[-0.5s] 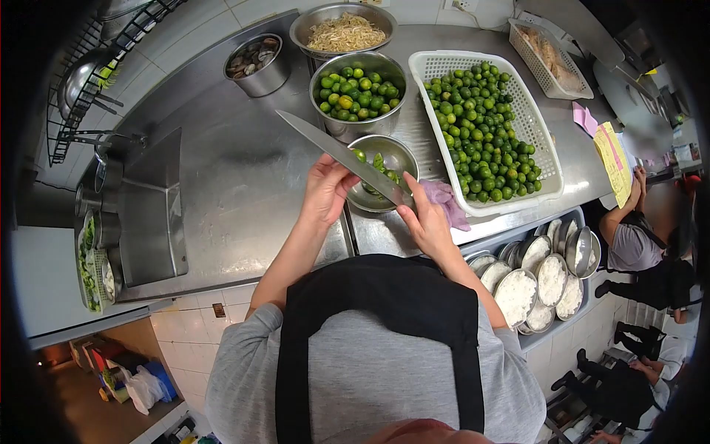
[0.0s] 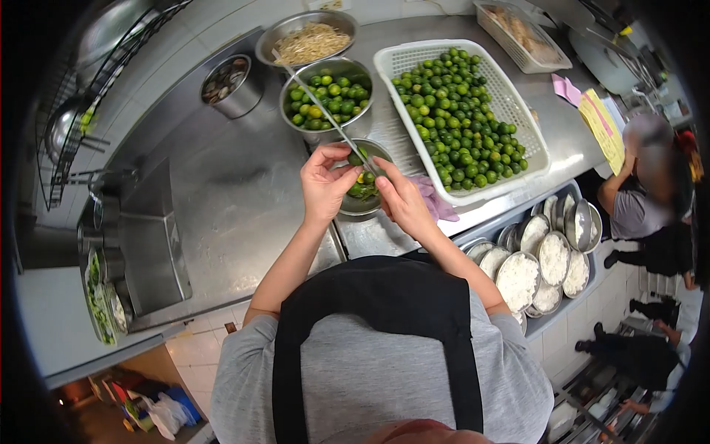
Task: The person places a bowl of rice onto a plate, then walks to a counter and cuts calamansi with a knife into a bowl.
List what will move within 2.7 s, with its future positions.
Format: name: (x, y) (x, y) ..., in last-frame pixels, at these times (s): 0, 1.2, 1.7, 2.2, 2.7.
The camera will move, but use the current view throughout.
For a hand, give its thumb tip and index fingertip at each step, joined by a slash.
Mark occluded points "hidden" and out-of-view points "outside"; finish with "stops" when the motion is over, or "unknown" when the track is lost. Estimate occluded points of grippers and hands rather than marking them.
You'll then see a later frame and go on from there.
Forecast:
large kitchen knife: (347, 140) (534, 117) (531, 126) stops
green calamansi: hidden hidden (434, 155) (364, 189) hidden
left hand: (359, 167)/(348, 152) (484, 169)/(492, 162) (437, 154)/(442, 144) (362, 180)/(371, 176) (372, 188)/(375, 192)
right hand: (377, 178)/(378, 159) (538, 148)/(519, 152) stops

